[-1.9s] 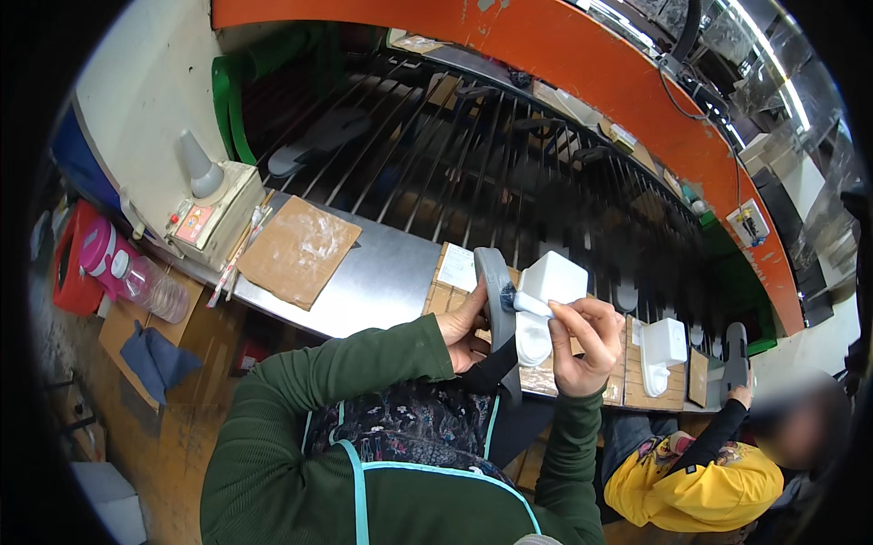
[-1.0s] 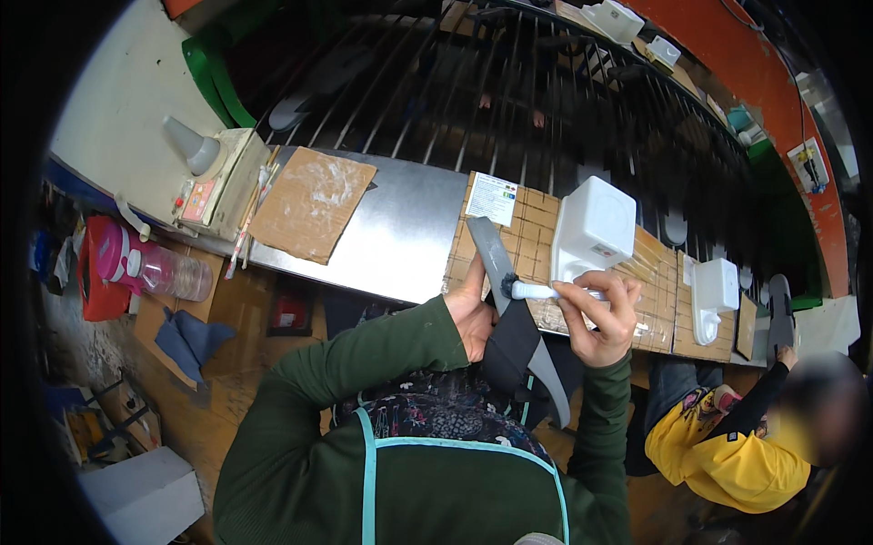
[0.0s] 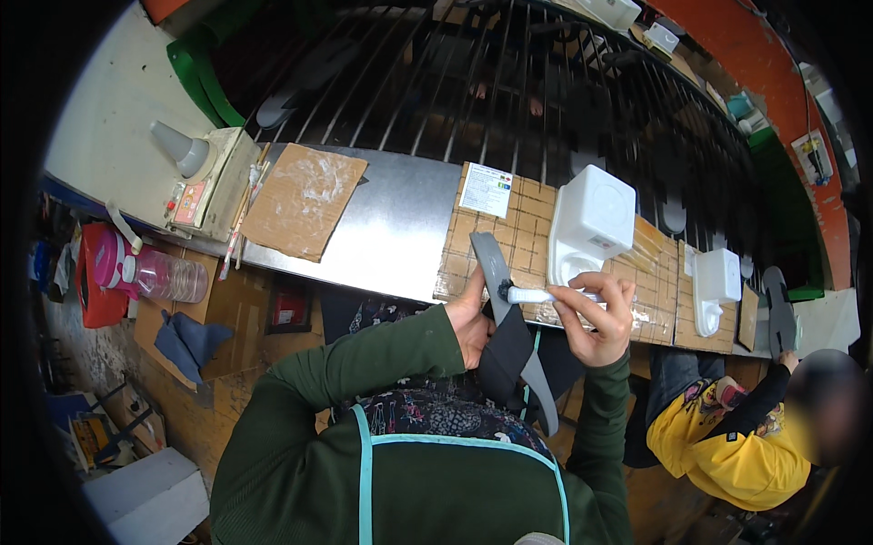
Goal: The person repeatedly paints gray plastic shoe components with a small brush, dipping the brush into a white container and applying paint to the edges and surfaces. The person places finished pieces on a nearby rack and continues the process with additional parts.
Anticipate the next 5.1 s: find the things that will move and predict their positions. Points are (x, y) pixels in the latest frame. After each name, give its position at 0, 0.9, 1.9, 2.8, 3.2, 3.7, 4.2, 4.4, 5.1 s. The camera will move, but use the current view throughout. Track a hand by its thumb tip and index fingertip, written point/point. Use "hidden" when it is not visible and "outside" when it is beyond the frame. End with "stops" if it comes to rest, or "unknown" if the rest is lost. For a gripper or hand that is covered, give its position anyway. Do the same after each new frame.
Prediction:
gray flip-flop with black strap: (516, 331) (509, 324) (491, 214) (435, 229) (451, 228) (476, 243) (509, 253) (508, 256) (510, 262)
pale blue toothbrush: (548, 296) (537, 295) (575, 340) (599, 296) (599, 298) (579, 307) (552, 291) (553, 274) (575, 255)
left hand: (478, 251)/(524, 318) (501, 279)/(529, 296) (377, 216)/(454, 190) (410, 239)/(406, 215) (425, 236)/(420, 218) (456, 255)/(453, 241) (492, 279)/(489, 262) (490, 287)/(488, 268) (489, 292)/(488, 267)
right hand: (558, 304)/(557, 286) (547, 300)/(544, 284) (561, 335)/(580, 283) (598, 299)/(603, 299) (598, 299)/(602, 302) (585, 308)/(579, 315) (551, 296)/(558, 281) (552, 282)/(558, 268) (573, 267)/(584, 253)

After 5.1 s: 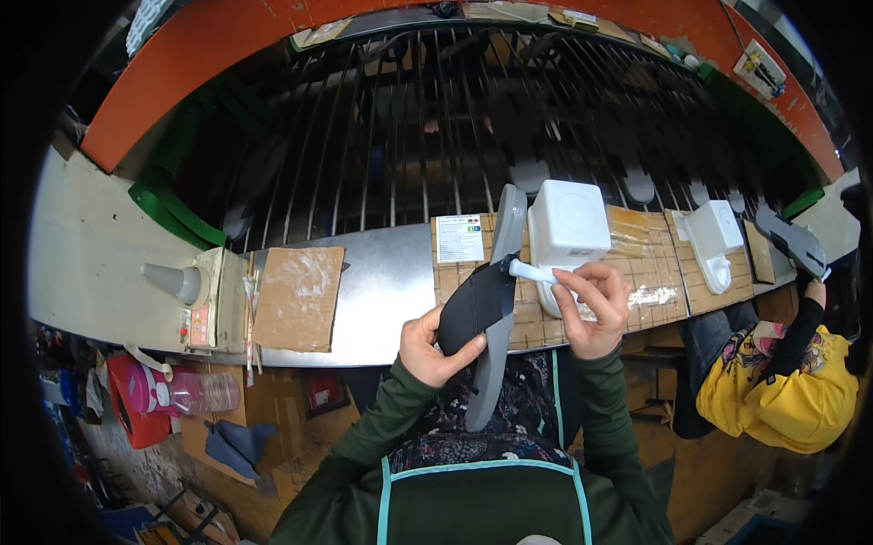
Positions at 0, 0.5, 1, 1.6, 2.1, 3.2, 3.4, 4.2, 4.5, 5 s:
gray flip-flop with black strap: (492, 305) (492, 306) (488, 300) (492, 305) (488, 305) (468, 279) (455, 270) (467, 277) (472, 278) (475, 275)
pale blue toothbrush: (550, 278) (549, 291) (542, 305) (555, 280) (544, 300) (531, 332) (532, 349) (529, 314) (534, 302) (538, 311)
left hand: (481, 340)/(474, 316) (479, 339)/(472, 317) (473, 333)/(468, 307) (479, 339)/(473, 312) (473, 334)/(467, 307) (466, 319)/(438, 264) (466, 316)/(437, 273) (470, 336)/(445, 291) (474, 337)/(446, 303) (475, 336)/(449, 292)
right hand: (552, 290)/(558, 273) (554, 301)/(557, 284) (552, 312)/(552, 296) (563, 291)/(569, 273) (552, 309)/(555, 292) (533, 339)/(526, 325) (532, 355)/(529, 341) (533, 323)/(535, 306) (540, 316)/(543, 297) (544, 321)/(546, 304)

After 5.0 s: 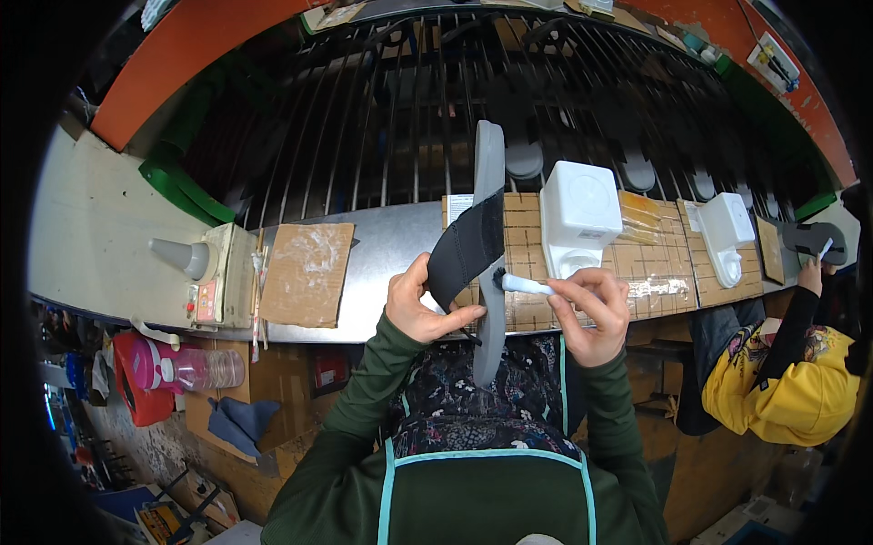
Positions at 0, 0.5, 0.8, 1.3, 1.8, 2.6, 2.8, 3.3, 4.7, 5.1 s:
gray flip-flop with black strap: (483, 251) (489, 253) (486, 252) (476, 241) (470, 234) (456, 228) (470, 239) (443, 230) (442, 224) (452, 214)
pale blue toothbrush: (546, 289) (551, 279) (549, 288) (544, 299) (542, 304) (541, 321) (543, 297) (543, 320) (551, 298) (559, 272)
left hand: (481, 312)/(456, 267) (477, 316)/(459, 267) (477, 313)/(456, 268) (478, 297)/(454, 253) (474, 282)/(446, 235) (462, 261)/(436, 221) (463, 274)/(437, 220) (446, 244)/(416, 220) (451, 242)/(414, 220) (463, 244)/(427, 212)
right hand: (551, 300)/(554, 282) (558, 291)/(562, 273) (554, 298)/(557, 282) (546, 309)/(552, 292) (543, 315)/(549, 297) (541, 331)/(546, 312) (542, 307)/(544, 289) (543, 326)/(538, 313) (553, 308)/(557, 291) (562, 284)/(566, 266)

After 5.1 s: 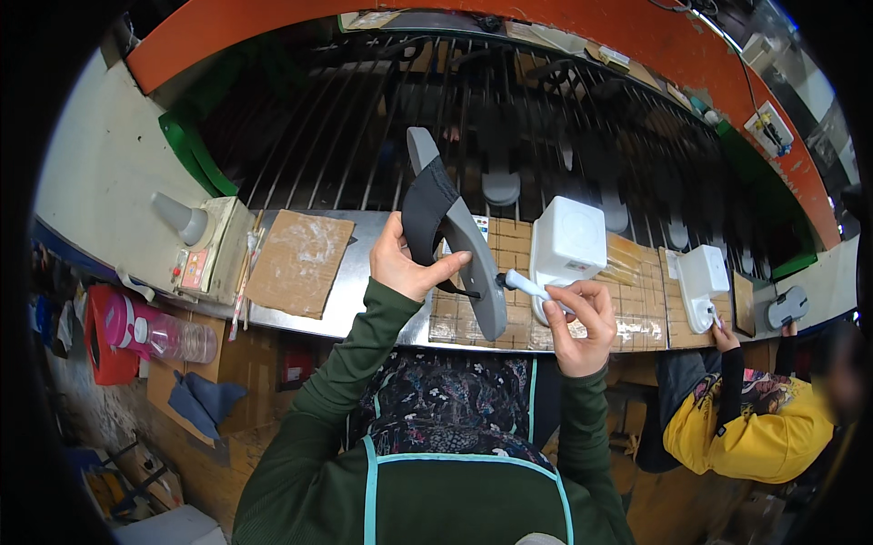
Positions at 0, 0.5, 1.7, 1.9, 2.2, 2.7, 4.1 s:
gray flip-flop with black strap: (453, 228) (448, 220) (491, 216) (487, 213) (481, 217) (422, 213) (430, 252)
pale blue toothbrush: (544, 294) (544, 304) (559, 245) (555, 236) (548, 236) (484, 285) (506, 276)
left hand: (459, 256)/(430, 222) (455, 245)/(425, 213) (468, 195)/(468, 202) (467, 194)/(471, 205) (465, 194)/(480, 208) (384, 210)/(411, 195) (413, 296)/(420, 251)
right hand: (545, 306)/(551, 289) (543, 312)/(549, 296) (556, 257)/(561, 237) (554, 248)/(559, 229) (552, 245)/(552, 226) (487, 296)/(492, 277) (506, 290)/(510, 272)

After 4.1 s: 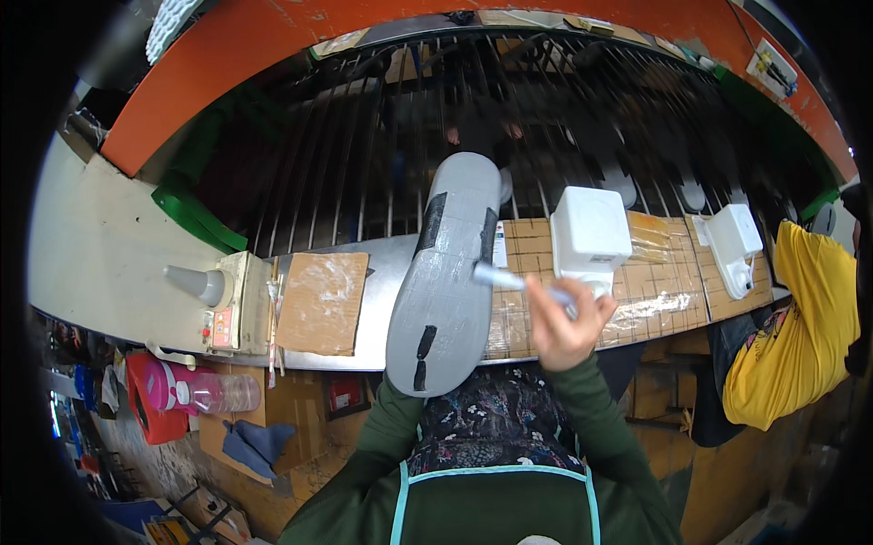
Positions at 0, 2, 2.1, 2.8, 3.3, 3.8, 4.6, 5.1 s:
gray flip-flop with black strap: (446, 272) hidden hidden hidden hidden hidden (295, 190) (295, 190)
pale blue toothbrush: (527, 285) (550, 354) (559, 356) (550, 353) (595, 384) (661, 399) (690, 397) (657, 387)
left hand: (436, 322)/(437, 272) (329, 211)/(322, 184) (418, 327)/(441, 319) (505, 314)/(502, 301) (462, 327)/(457, 321) (484, 357)/(479, 353) (446, 385)/(447, 373) (408, 334)/(398, 297)
right hand: (530, 299)/(529, 281) (558, 345)/(542, 359) (567, 352)/(548, 374) (545, 376)/(555, 368) (586, 388)/(591, 391) (632, 388)/(638, 390) (667, 388)/(678, 392) (638, 381)/(645, 390)

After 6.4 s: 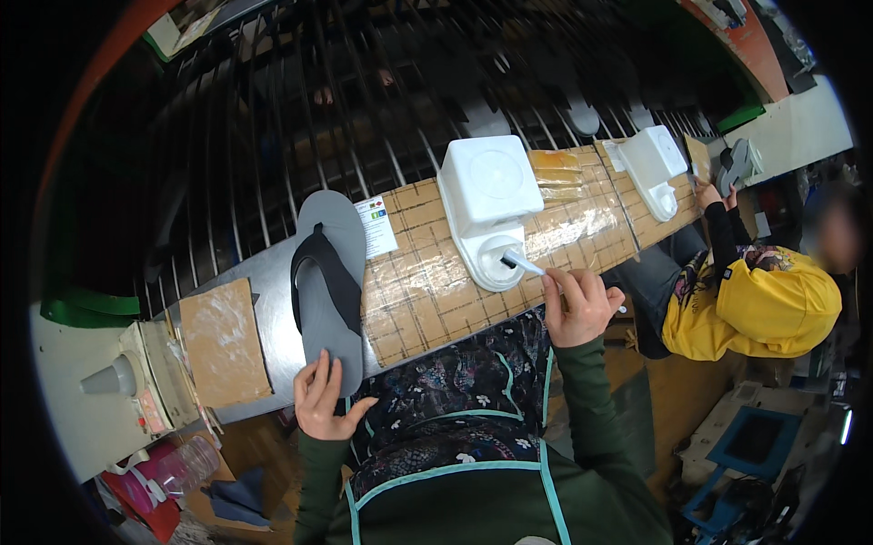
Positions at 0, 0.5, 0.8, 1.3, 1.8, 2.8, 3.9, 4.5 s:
pale blue toothbrush: (552, 277) (548, 273) (545, 274) (535, 280) (458, 255) (496, 195) (490, 210) (478, 223)
gray flip-flop with black strap: (329, 290) (321, 279) (302, 299) (380, 291) (412, 275) (410, 287) stops
left hand: (356, 390)/(332, 358) (324, 304)/(313, 270) (241, 347)/(271, 285) (319, 325)/(368, 282) (383, 350)/(399, 284) (396, 373)/(409, 317) (391, 332)/(405, 283) (380, 315)/(400, 276)
right hand: (547, 279)/(552, 273) (540, 269)/(545, 266) (541, 270)/(546, 268) (542, 275)/(537, 279) (461, 261)/(461, 244) (493, 202)/(493, 181) (489, 220)/(492, 198) (480, 230)/(478, 209)

